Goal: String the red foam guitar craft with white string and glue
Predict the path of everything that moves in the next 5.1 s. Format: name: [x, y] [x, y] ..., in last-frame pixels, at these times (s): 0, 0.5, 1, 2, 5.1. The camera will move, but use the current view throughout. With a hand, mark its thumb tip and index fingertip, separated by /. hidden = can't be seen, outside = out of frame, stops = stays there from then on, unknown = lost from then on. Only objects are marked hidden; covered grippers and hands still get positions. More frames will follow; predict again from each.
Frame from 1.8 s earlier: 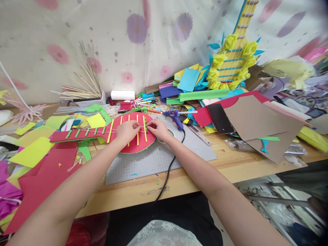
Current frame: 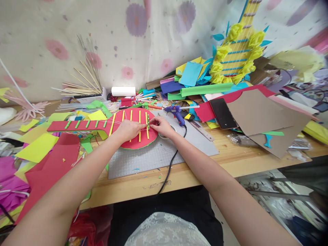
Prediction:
red foam guitar: [118, 124] [118, 124] [118, 124] [118, 124] [124, 129]
white string: [124, 116] [124, 116] [124, 116] [124, 116] [124, 129]
left hand: [141, 129]/[145, 127] [139, 129]/[145, 127] [140, 131]/[145, 131] [139, 130]/[145, 129] [89, 133]/[89, 131]
right hand: [151, 126]/[150, 124] [150, 127]/[150, 124] [150, 130]/[150, 125] [148, 130]/[149, 123] [162, 119]/[162, 116]

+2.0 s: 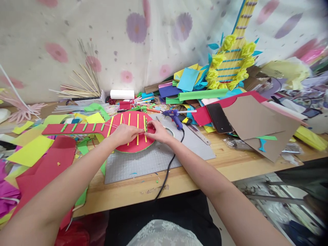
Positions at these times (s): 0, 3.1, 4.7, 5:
red foam guitar: [116, 124] [122, 133] hidden [65, 60]
white string: [122, 119] [122, 132] stops
left hand: [138, 133]/[143, 132] [86, 136]/[86, 134] unknown
right hand: [146, 134]/[147, 127] [160, 123]/[160, 119] [150, 85]/[144, 92] [124, 128]/[123, 126]

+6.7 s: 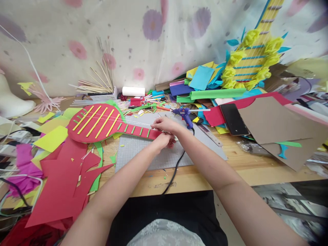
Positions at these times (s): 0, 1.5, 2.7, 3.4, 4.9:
red foam guitar: [104, 124] [96, 130] stops
white string: [123, 121] [106, 125] [114, 126] stops
left hand: [173, 134]/[171, 136] [127, 137]/[132, 128] [152, 128]/[151, 129] [152, 128]/[151, 129] [148, 124]/[149, 125]
right hand: [151, 128]/[155, 130] [159, 130]/[162, 132] [162, 130]/[163, 132] [153, 111]/[151, 112] [154, 129]/[154, 130]

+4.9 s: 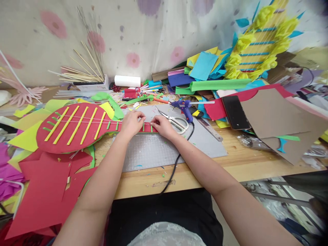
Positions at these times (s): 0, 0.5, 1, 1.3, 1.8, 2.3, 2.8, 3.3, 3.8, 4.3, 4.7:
small green foam stick: [152, 128] [152, 128] [150, 125] [150, 123] [152, 123] [154, 121] [151, 123] [150, 125] [151, 126] [153, 128] [154, 128]
left hand: [145, 118]/[145, 119] [147, 124]/[147, 125] [148, 121]/[149, 122] [148, 124]/[150, 122] [150, 125]/[150, 122] [151, 122]/[149, 119] [151, 125]/[151, 123] [152, 126]/[146, 127] [155, 126]/[148, 127] [155, 129]/[152, 129] [156, 130]/[153, 130]
right hand: [151, 124]/[151, 125] [152, 123]/[151, 124] [153, 124]/[150, 124] [153, 124]/[150, 124] [154, 125]/[152, 120] [160, 123]/[157, 123] [153, 122]/[151, 123] [151, 123]/[150, 124] [151, 123]/[152, 124] [153, 126]/[154, 128] [156, 126]/[155, 128]

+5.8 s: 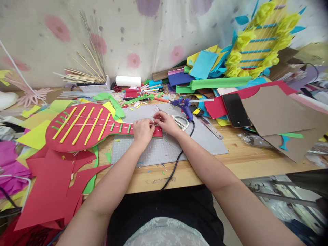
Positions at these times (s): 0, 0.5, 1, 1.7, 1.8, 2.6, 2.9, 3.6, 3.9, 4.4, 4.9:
left hand: [153, 124]/[153, 125] [153, 123]/[153, 124] [151, 119]/[151, 120] [151, 119]/[151, 119] [151, 119]/[151, 120] [151, 119]/[151, 121] [151, 119]/[151, 120] [151, 117]/[152, 118] [150, 117]/[150, 118] [153, 119]/[153, 117] [158, 126]/[156, 117]
right hand: [155, 121]/[153, 119] [156, 121]/[153, 116] [155, 134]/[157, 125] [155, 121]/[152, 117] [155, 121]/[153, 117] [158, 119]/[156, 116] [156, 120]/[154, 117] [155, 119]/[155, 119] [158, 119]/[158, 119] stops

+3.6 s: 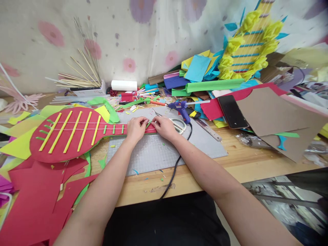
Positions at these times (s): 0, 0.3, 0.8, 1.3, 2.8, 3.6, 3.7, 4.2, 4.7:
left hand: [147, 121]/[148, 121] [146, 121]/[147, 122] [149, 123]/[150, 121] [155, 129]/[153, 121] [152, 132]/[151, 123] stops
right hand: [152, 123]/[152, 123] [155, 123]/[155, 123] [156, 121]/[153, 121] [156, 121]/[153, 121] [158, 122]/[155, 123] [158, 123]/[157, 124] [158, 123]/[157, 124] [159, 121]/[157, 123] [155, 120]/[154, 122]

